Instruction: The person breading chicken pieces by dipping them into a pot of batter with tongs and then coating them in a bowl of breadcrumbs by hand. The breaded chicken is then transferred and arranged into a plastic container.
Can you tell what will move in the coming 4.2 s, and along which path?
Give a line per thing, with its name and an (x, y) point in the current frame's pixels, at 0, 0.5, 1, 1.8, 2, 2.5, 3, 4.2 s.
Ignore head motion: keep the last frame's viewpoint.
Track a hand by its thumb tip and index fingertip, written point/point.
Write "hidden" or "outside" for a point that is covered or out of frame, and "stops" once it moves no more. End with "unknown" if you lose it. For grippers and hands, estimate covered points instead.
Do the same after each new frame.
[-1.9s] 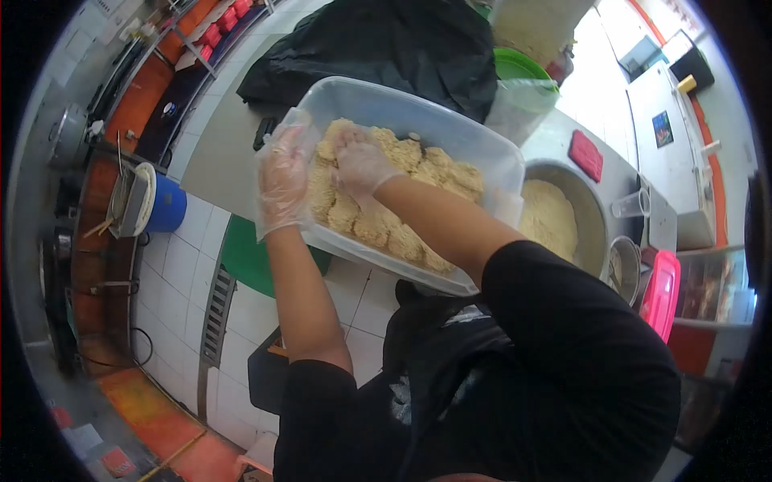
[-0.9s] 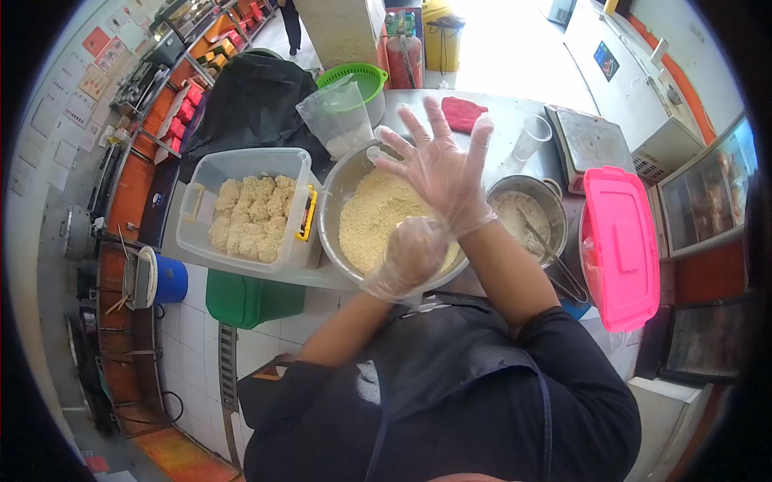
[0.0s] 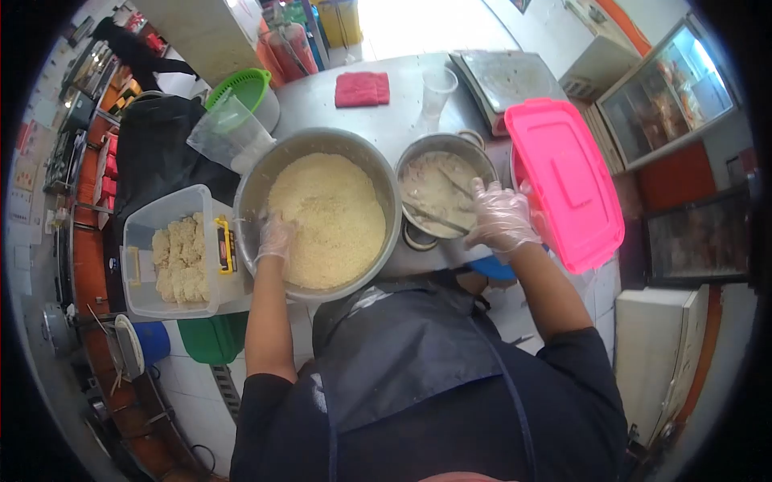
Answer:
metal tongs: (461, 214) (492, 190) (482, 206) (495, 187) (480, 183) (494, 184) (510, 191) (346, 216)
chicken piece: hidden hidden hidden hidden hidden (433, 172) (465, 165) (310, 232)
left hand: (293, 222)/(279, 210) (314, 261)/(303, 251) (349, 266)/(342, 233) (349, 261)/(341, 231) (348, 261)/(341, 231) (327, 258)/(319, 236) (348, 271)/(350, 258) (268, 240)/(261, 236)
right hand: (475, 226)/(478, 181) (518, 217)/(516, 188) (504, 211)/(500, 211) (525, 209)/(523, 190) (507, 193)/(498, 173) (522, 194)/(514, 185) (538, 209)/(532, 197) (397, 235)/(389, 211)

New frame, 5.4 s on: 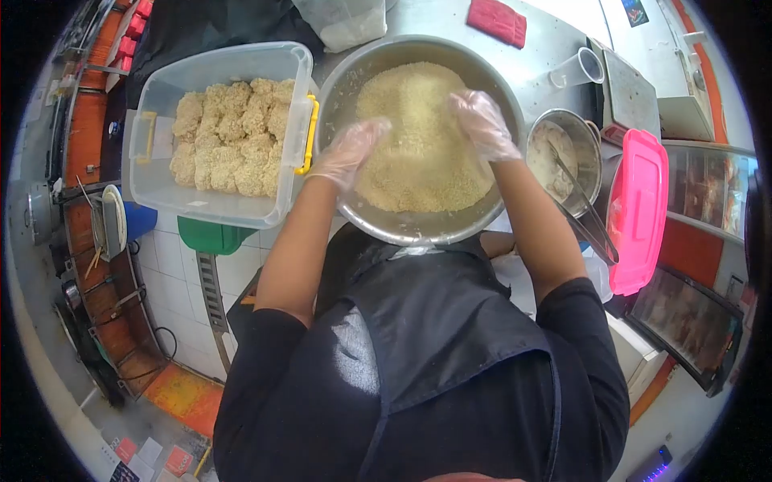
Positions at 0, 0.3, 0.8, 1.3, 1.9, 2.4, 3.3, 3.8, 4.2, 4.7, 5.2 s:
chicken piece: hidden hidden (399, 147) (398, 160) (410, 127) (392, 128) (395, 102) (395, 143) (393, 163) (486, 93) (463, 162)
left hand: (388, 125)/(378, 122) (388, 127)/(393, 128) (384, 208)/(368, 205) (384, 206)/(365, 207) (384, 207)/(368, 205) (388, 208)/(373, 206) (385, 208)/(369, 207) (388, 208)/(369, 206) (385, 208)/(367, 206) (393, 205)/(379, 198) (383, 185)/(378, 171)
right hand: (449, 107)/(450, 118) (457, 139)/(457, 140) (391, 130)/(389, 137) (386, 156)/(387, 164) (406, 148)/(402, 124) (431, 96)/(434, 72) (393, 110)/(386, 102) (389, 155)/(394, 132) (396, 155)/(393, 129) (491, 89)/(495, 74) (469, 166)/(464, 146)

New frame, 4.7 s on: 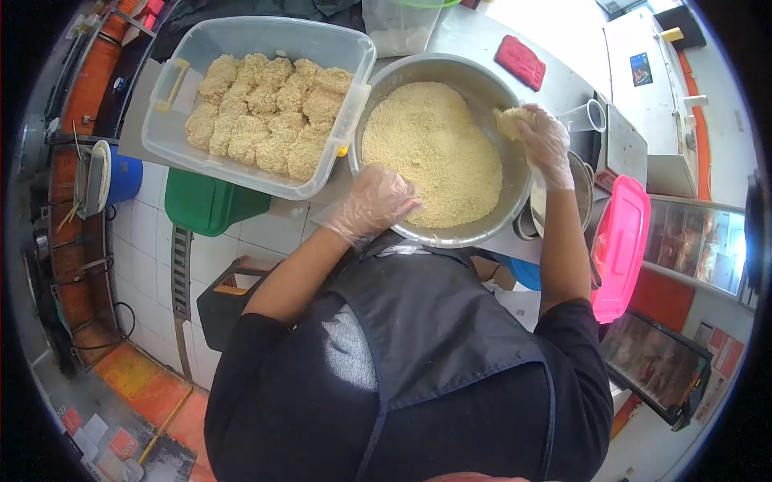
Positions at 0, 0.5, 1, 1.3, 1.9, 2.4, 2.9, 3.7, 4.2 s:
metal tongs: (594, 272) (594, 272) hidden hidden hidden hidden hidden hidden (610, 253)
chicken piece: (510, 123) (482, 179) (483, 93) (265, 44) (233, 71) (241, 69) (229, 76) (232, 81) hidden
left hand: (417, 204)/(404, 197) (413, 184)/(408, 171) (407, 197)/(390, 187) (411, 204)/(396, 187) (381, 181)/(376, 168) (418, 190)/(426, 167) (413, 192)/(419, 171) (422, 172)/(402, 156) (450, 125)/(420, 110)
right hand: (518, 120)/(522, 108) (490, 181)/(487, 163) (495, 78)/(493, 59) (266, 27)/(269, 14) (241, 90)/(225, 77) (235, 99)/(246, 89) (226, 106)/(237, 59) (557, 149)/(556, 131) (591, 245)/(603, 232)

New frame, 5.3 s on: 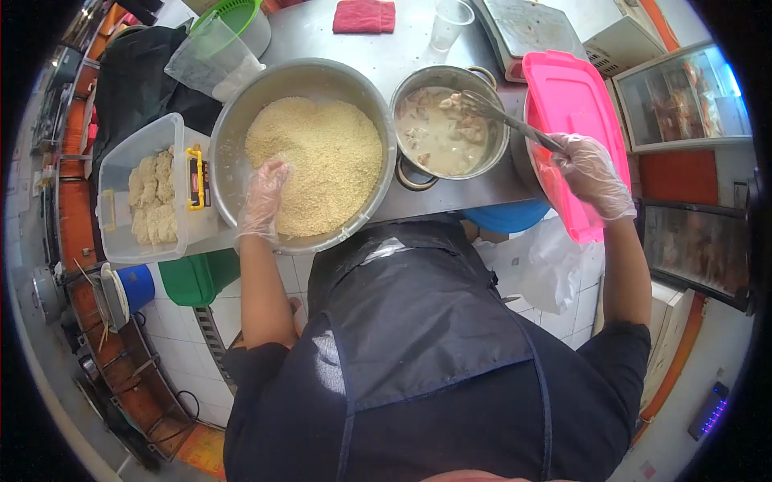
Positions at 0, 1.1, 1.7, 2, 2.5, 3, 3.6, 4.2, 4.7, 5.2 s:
metal tongs: (525, 128) (502, 112) (501, 136) (503, 143) (475, 131) (451, 120) (474, 147) stops
chicken piece: (458, 104) (439, 81) (438, 104) (442, 117) (408, 100) (316, 161) (316, 161) (307, 161) (300, 162) (299, 194)
left hand: (286, 165)/(283, 162) (286, 178)/(279, 173) (286, 174)/(280, 168) (315, 206)/(320, 193) (284, 173)/(286, 163) (253, 164)/(250, 156) (287, 119)/(295, 129) (274, 138)/(297, 139) (251, 186)/(258, 178) (266, 202)/(267, 197)
right hand: (558, 155)/(548, 140) (532, 143)/(527, 124) (538, 168)/(531, 147) (533, 180)/(530, 158) (508, 184)/(497, 159) (475, 159)/(478, 126) (351, 129)/(356, 136) (343, 104)/(346, 96) (296, 156)/(302, 164) (295, 193)/(303, 198)

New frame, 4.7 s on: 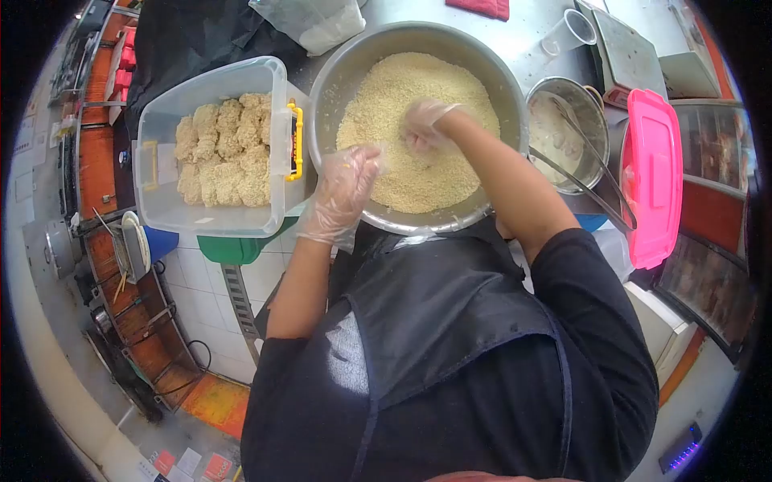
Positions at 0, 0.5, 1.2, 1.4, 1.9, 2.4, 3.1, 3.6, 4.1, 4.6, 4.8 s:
chicken piece: (417, 140) (408, 173) (412, 124) (395, 124) (390, 115) (385, 108) (406, 114) (476, 85) (190, 131) (216, 127) (217, 128)
left hand: (377, 163)/(377, 153) (384, 182)/(380, 174) (383, 179)/(371, 179) (385, 179)/(371, 178) (381, 178)/(372, 177) (381, 176)/(372, 177) (378, 181)/(369, 182) (376, 188)/(366, 185) (380, 190)/(373, 181) (399, 187)/(384, 174) (378, 177)/(374, 149)
right hand: (410, 132)/(415, 141) (402, 171)/(408, 176) (412, 142)/(416, 110) (433, 120)/(419, 91) (399, 133)/(402, 136) (389, 107)/(386, 105) (416, 119)/(414, 99) (486, 77)/(488, 62) (190, 126)/(191, 110) (218, 125)/(221, 124) (224, 148)/(225, 150)

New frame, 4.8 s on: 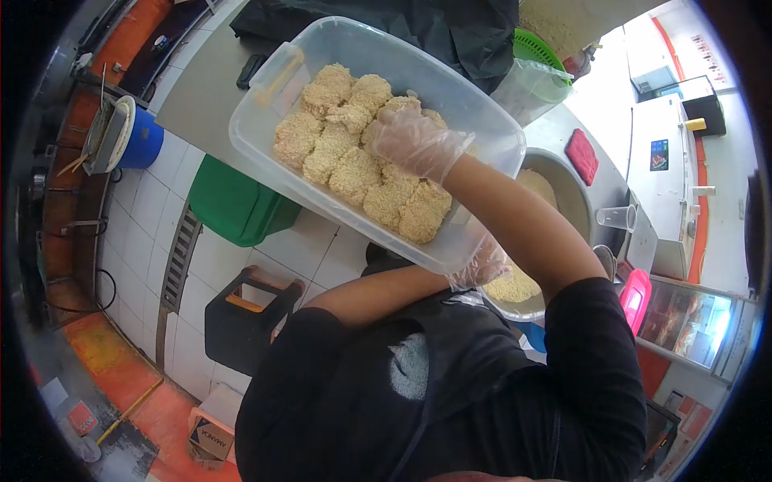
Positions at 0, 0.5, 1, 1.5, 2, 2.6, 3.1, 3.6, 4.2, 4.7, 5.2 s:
metal tongs: (607, 312) (607, 312) (607, 312) (607, 312) (599, 310) (623, 323) (618, 320) (628, 318) (612, 320) (604, 314) (623, 319)
chicken piece: hidden hidden hidden hidden hidden hidden (595, 276) (608, 281) (588, 282) (583, 281) (616, 284)
left hand: (508, 264)/(516, 243) (502, 260)/(507, 247) (503, 260)/(510, 248) (511, 266)/(494, 258) (498, 205)/(497, 188) (495, 238)/(489, 231) (502, 224)/(497, 213) (502, 224)/(497, 213) (501, 226)/(496, 215) (503, 230)/(498, 216) (503, 237)/(499, 224)
right hand: (387, 140)/(382, 141) (368, 129)/(362, 129) (407, 101)/(408, 90) (529, 166)/(526, 159) (590, 320)/(604, 305) (612, 324)/(610, 323) (608, 329)/(604, 329) (614, 339)/(616, 330) (596, 339)/(605, 329) (595, 320)/(599, 309) (609, 337)/(615, 327)

